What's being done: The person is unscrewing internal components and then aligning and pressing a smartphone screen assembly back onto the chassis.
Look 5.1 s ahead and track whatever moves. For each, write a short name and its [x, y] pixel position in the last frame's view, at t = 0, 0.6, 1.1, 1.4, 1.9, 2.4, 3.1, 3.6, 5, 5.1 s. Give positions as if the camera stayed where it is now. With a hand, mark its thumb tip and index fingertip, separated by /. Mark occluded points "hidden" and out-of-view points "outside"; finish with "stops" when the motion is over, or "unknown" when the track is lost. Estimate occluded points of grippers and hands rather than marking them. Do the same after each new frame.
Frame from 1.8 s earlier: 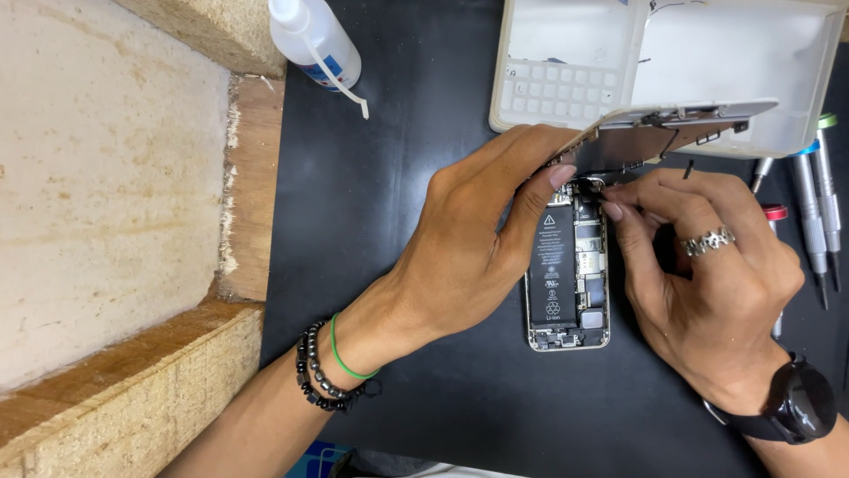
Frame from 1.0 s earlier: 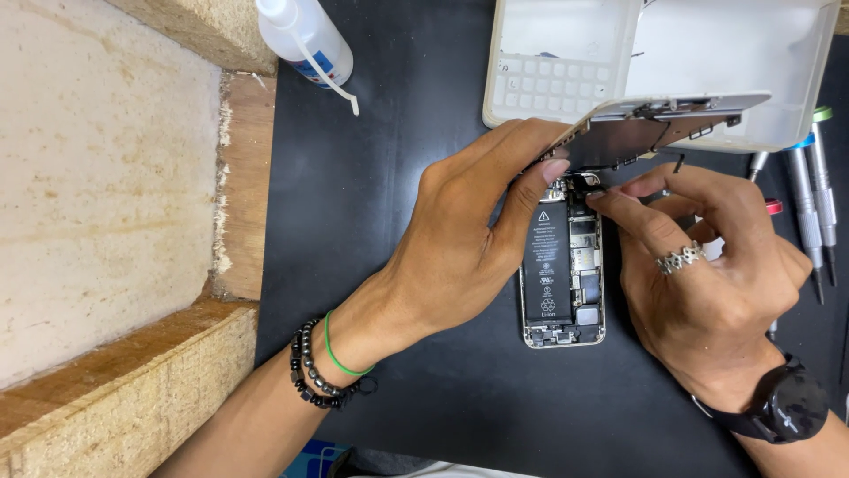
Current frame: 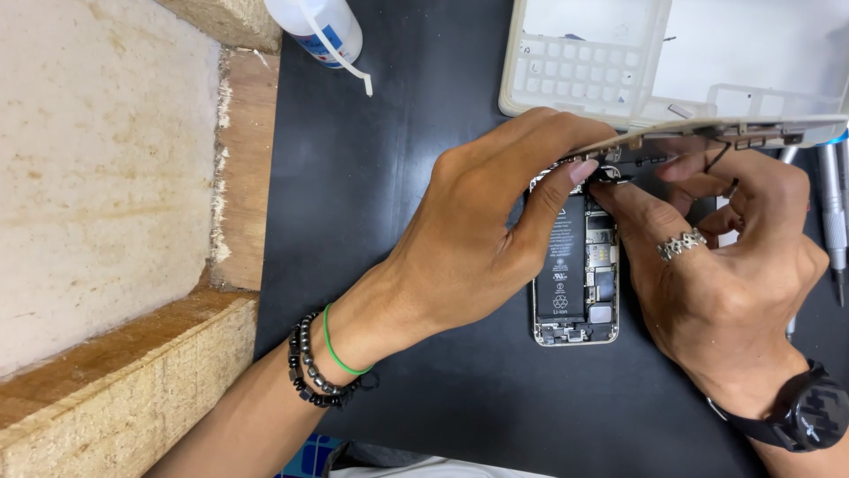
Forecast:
white smartphone screen assembly: [683, 141] [693, 168] [698, 168] [694, 166] [694, 169] [689, 187] [683, 201] [682, 203] [677, 187] [677, 189]
left hand: [579, 162]/[619, 146] [570, 172]/[612, 160] [573, 174]/[614, 160] [566, 171]/[610, 154] [561, 170]/[611, 157] [558, 178]/[608, 162] [557, 183]/[607, 161] [551, 184]/[605, 162] [562, 182]/[604, 170] [560, 181]/[607, 170]
right hand: [622, 178]/[622, 186] [630, 184]/[628, 181] [634, 191]/[633, 184] [630, 196]/[626, 185] [621, 202]/[630, 190] [614, 204]/[628, 201] [670, 227]/[661, 183] [600, 224]/[628, 216] [606, 270]/[610, 191] [604, 277]/[610, 192]

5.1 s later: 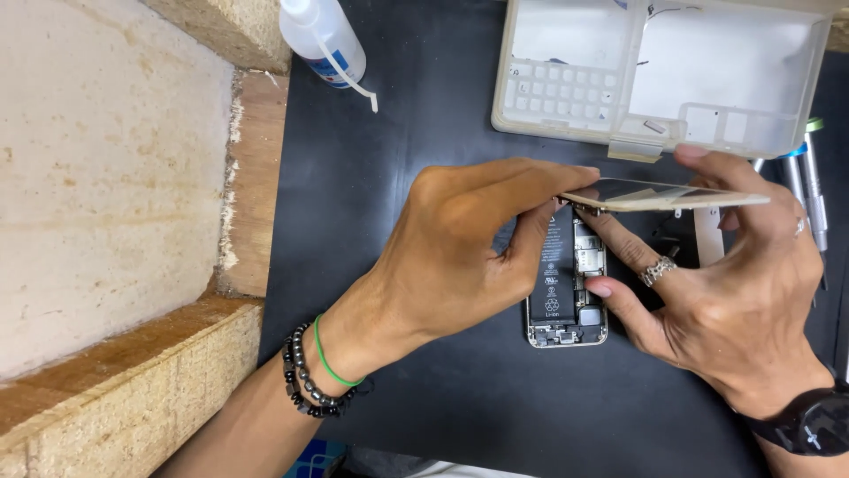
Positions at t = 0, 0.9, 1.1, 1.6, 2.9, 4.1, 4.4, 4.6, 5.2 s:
right hand: [591, 280]/[595, 201] [632, 221]/[647, 213] [635, 213]/[645, 211] [619, 215]/[636, 211] [642, 191]/[659, 227] [607, 235]/[640, 223] [612, 250]/[626, 206] [608, 265]/[611, 218] [639, 272]/[624, 230]

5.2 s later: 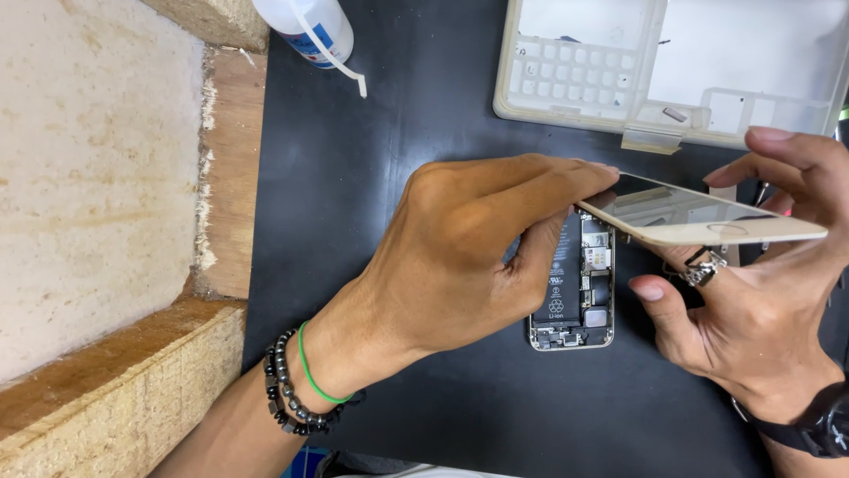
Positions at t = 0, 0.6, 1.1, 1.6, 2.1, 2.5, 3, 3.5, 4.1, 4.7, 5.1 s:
white smartphone screen assembly: [677, 210] [674, 210] [677, 209] [681, 215] [678, 214] [676, 209] [677, 201] [667, 216] [656, 247] [661, 269] [649, 268]
left hand: [552, 187]/[606, 176] [556, 192]/[611, 178] [557, 191]/[614, 176] [552, 195]/[613, 180] [550, 194]/[613, 175] [553, 194]/[611, 173] [572, 200]/[621, 186] [562, 210]/[628, 201] [558, 234]/[638, 217] [578, 238]/[643, 227] [562, 244]/[639, 225]
right hand: [651, 276]/[633, 228] [647, 291]/[617, 229] [654, 207]/[705, 222] [633, 211]/[726, 167] [642, 233]/[697, 279] [667, 245]/[665, 254] [715, 242]/[628, 217] [690, 272]/[732, 287] [670, 309]/[669, 316] [687, 374]/[667, 363] [680, 362]/[667, 354]

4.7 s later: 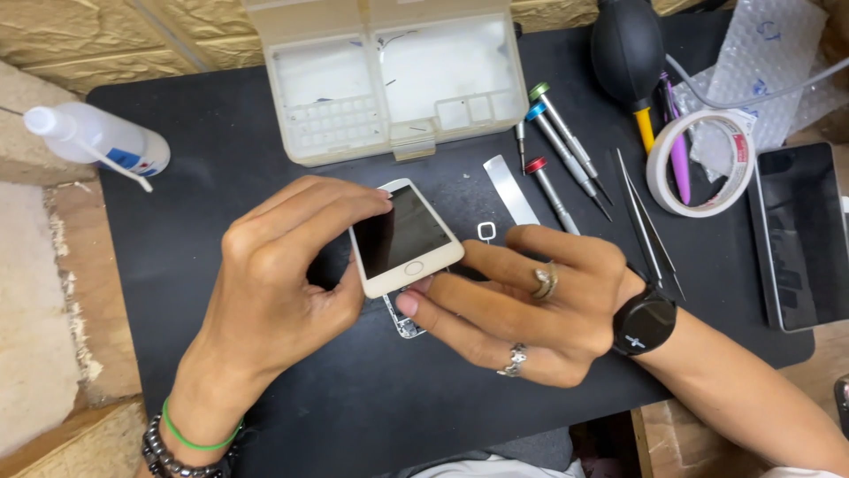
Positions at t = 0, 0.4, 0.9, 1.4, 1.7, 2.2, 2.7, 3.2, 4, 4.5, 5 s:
white smartphone screen assembly: [399, 235] [401, 238] [403, 241] [406, 247] [414, 254] [410, 260] [409, 256] [409, 238] [415, 245] [423, 245] [411, 258]
left hand: [353, 235]/[384, 211] [349, 243]/[391, 211] [361, 226]/[393, 211] [360, 226]/[395, 217] [358, 230]/[397, 223] [336, 242]/[381, 228] [329, 246]/[376, 230] [324, 248]/[373, 219] [314, 251]/[374, 225] [336, 248]/[373, 230] [334, 245]/[360, 253]
right hand: [435, 301]/[409, 298] [435, 296]/[424, 293] [455, 297]/[437, 286] [449, 306]/[454, 300] [452, 323]/[445, 321] [478, 343]/[445, 326] [469, 313]/[445, 320] [473, 292]/[458, 285] [483, 300]/[502, 294] [514, 290]/[524, 295] [483, 322]/[461, 303]

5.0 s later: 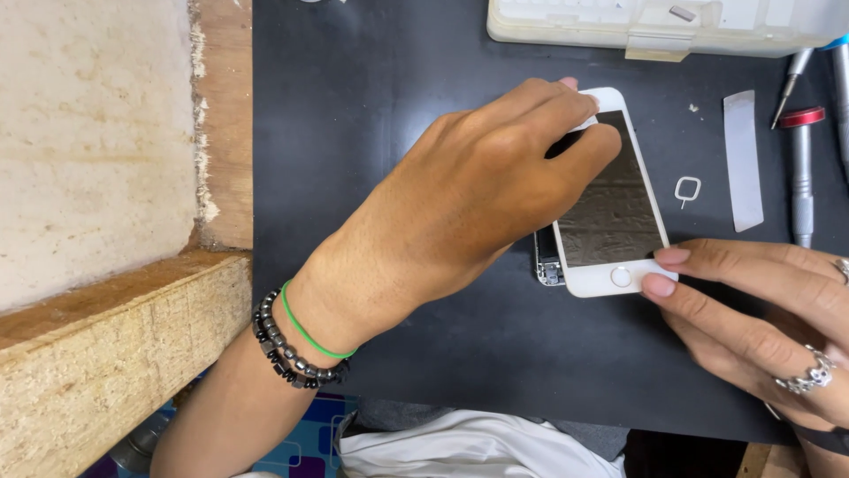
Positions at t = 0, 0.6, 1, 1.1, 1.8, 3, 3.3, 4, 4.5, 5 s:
white smartphone screen assembly: [605, 194] [594, 196] [587, 193] [586, 193] [603, 189] [617, 182] [620, 181] [604, 180] [605, 183] [595, 191]
left hand: [503, 150]/[552, 168] [514, 146]/[549, 166] [487, 179]/[541, 184] [489, 176]/[538, 187] [504, 167]/[568, 152] [542, 172]/[586, 147] [552, 170]/[585, 141] [490, 167]/[580, 139] [511, 167]/[578, 146] [494, 163]/[565, 160]
right hand: [661, 299]/[652, 268] [639, 293]/[634, 273] [618, 290]/[616, 271] [615, 284]/[614, 271] [667, 269]/[693, 266] [588, 272]/[665, 273] [593, 272]/[663, 257] [669, 307]/[649, 286] [635, 287]/[615, 277] [636, 281]/[618, 287]

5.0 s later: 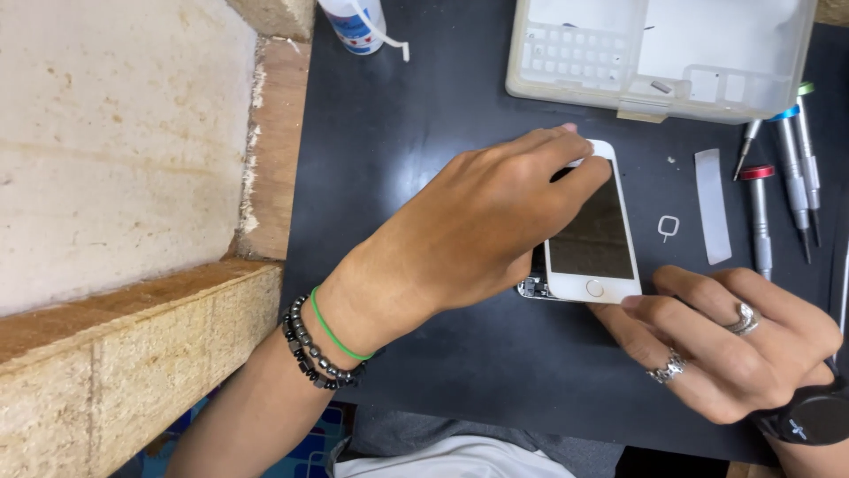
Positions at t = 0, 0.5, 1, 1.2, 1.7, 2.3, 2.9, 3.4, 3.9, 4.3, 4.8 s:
white smartphone screen assembly: [589, 220] [574, 221] [568, 221] [563, 223] [560, 222] [571, 222] [562, 222] [566, 222] [576, 218] [578, 217] [586, 218]
left hand: [505, 194]/[566, 194] [497, 205]/[570, 189] [497, 220]/[552, 207] [520, 284]/[538, 224] [511, 274]/[537, 221] [533, 301]/[537, 220] [519, 294]/[541, 220] [492, 264]/[554, 206] [564, 303]/[557, 207] [566, 303]/[563, 204] [574, 303]/[568, 205]
right hand: [623, 298]/[608, 303] [611, 313]/[601, 296] [615, 324]/[602, 300] [601, 323]/[597, 303] [599, 317]/[585, 299] [597, 323]/[591, 300] [572, 341]/[606, 323] [569, 330]/[599, 317] [579, 318]/[602, 303] [595, 289]/[601, 283] [601, 292]/[600, 287]

